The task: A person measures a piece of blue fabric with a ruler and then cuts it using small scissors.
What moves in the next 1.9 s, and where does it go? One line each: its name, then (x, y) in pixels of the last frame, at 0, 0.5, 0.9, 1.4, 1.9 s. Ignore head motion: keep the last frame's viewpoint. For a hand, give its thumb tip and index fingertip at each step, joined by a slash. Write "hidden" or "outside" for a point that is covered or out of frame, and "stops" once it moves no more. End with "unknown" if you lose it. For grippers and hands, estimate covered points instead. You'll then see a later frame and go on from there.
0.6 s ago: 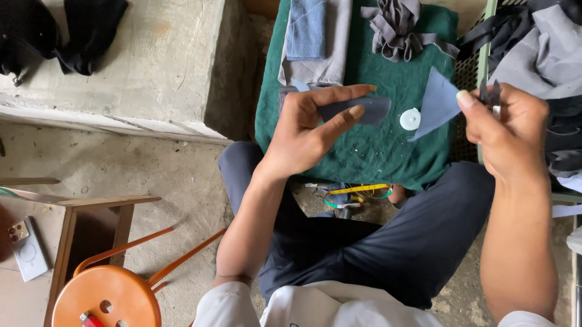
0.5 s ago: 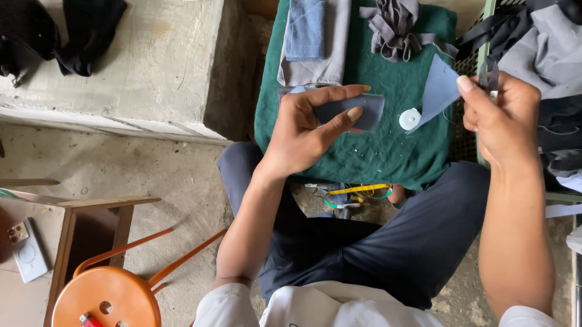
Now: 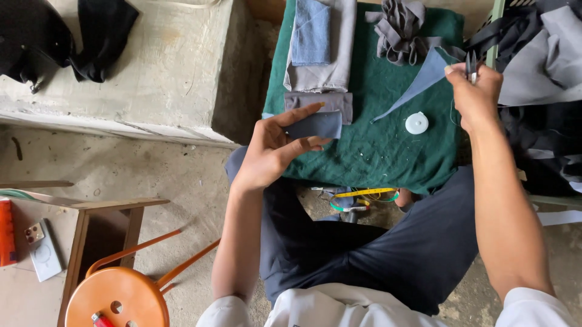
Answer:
larger blue fabric piece: (312, 125) (327, 129) (323, 133) (341, 134) (329, 119)
triangular blue fabric scrap: (424, 78) (413, 85) stops
small scissors: (472, 70) (408, 111) (348, 151) (387, 109) (395, 111)
left hand: (318, 140)/(321, 107) (320, 144)/(333, 109) (318, 141)/(333, 111) (319, 134)/(306, 140) (306, 113)/(296, 116)
right hand: (449, 67)/(449, 70) (346, 133)/(342, 118) (342, 134)/(334, 129) (362, 108)/(360, 107) (372, 113)/(396, 128)

